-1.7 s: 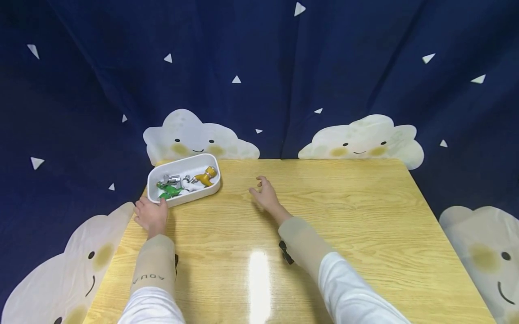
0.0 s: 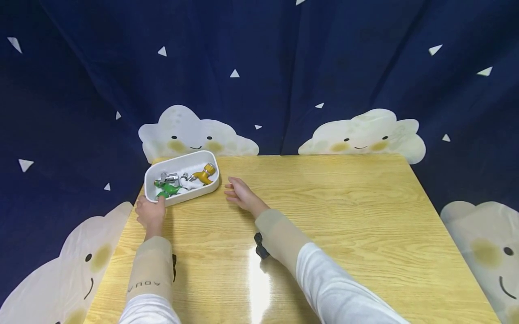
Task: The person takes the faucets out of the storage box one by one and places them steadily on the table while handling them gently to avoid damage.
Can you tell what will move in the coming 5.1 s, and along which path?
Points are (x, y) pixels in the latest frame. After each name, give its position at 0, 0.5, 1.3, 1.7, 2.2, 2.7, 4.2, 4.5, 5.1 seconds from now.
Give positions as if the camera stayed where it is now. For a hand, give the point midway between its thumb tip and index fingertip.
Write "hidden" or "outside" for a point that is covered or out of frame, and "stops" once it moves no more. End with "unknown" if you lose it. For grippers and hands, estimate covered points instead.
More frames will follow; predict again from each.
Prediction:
white storage box: (182, 178) (182, 178) (182, 177) (181, 177) (182, 177) (183, 179) (194, 187) (197, 189) (202, 192)
left hand: (155, 198) (156, 196) (156, 196) (157, 196) (156, 196) (157, 196) (165, 202) (168, 204) (170, 205)
right hand: (232, 178) (229, 177) (223, 176) (224, 175) (223, 176) (222, 180) (229, 194) (232, 197) (239, 200)

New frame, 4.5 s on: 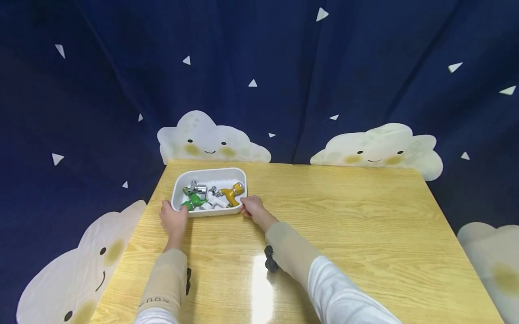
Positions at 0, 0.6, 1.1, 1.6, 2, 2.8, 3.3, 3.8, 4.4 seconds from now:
white storage box: (209, 192) (214, 195) (217, 197) (224, 200) (228, 202) (235, 205) (243, 207) (249, 208) (250, 209)
left hand: (180, 205) (183, 206) (184, 206) (190, 203) (193, 204) (201, 208) (208, 209) (213, 210) (215, 211)
right hand: (243, 202) (250, 205) (252, 206) (260, 211) (264, 215) (273, 216) (281, 220) (286, 220) (289, 222)

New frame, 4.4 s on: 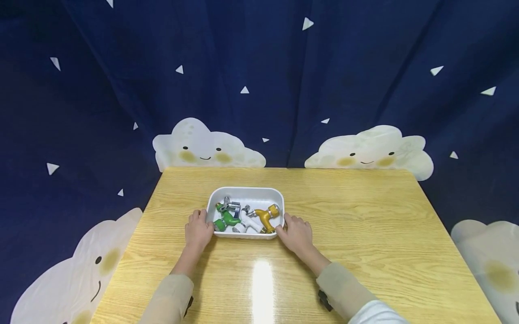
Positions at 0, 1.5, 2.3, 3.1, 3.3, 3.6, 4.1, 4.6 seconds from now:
right hand: (284, 225) (284, 223) (283, 211) (263, 204) (262, 206) (262, 208) (264, 211) (266, 211)

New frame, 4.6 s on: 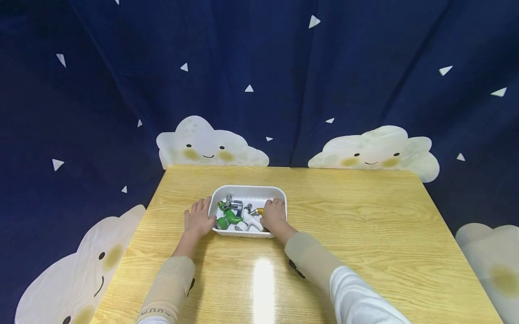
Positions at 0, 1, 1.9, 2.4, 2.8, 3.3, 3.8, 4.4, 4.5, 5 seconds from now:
yellow faucet: (262, 212) (262, 210) (261, 207) (264, 200) (273, 193) (287, 187) (301, 187) (309, 194) (310, 195) (313, 197)
right hand: (269, 210) (269, 216) (267, 206) (267, 199) (275, 191) (290, 184) (303, 186) (312, 197) (313, 198) (315, 200)

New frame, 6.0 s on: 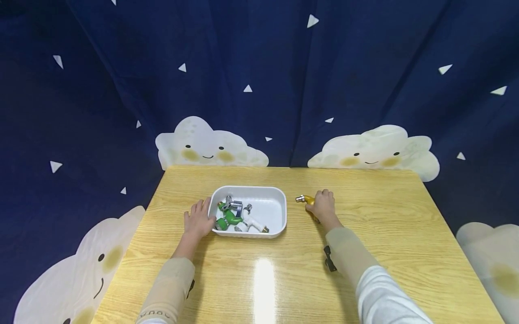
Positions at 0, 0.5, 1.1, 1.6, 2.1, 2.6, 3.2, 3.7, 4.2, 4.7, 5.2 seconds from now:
right hand: (315, 203) (314, 201) (306, 189) (287, 187) (266, 196) (254, 205) (248, 213) (245, 216) (244, 221) stops

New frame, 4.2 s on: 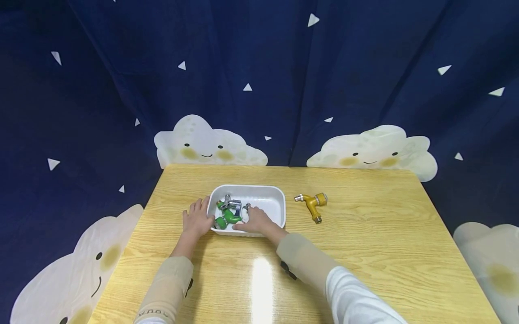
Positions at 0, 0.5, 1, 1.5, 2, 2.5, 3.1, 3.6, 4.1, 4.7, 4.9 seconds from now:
white faucet: (245, 216) (245, 216) (245, 216) (245, 215) (247, 215) (248, 213) (249, 208) (252, 203) (264, 194) (285, 190) (293, 189)
right hand: (243, 220) (243, 222) (244, 222) (245, 222) (246, 222) (247, 219) (249, 213) (252, 207) (262, 199) (282, 192) (290, 191)

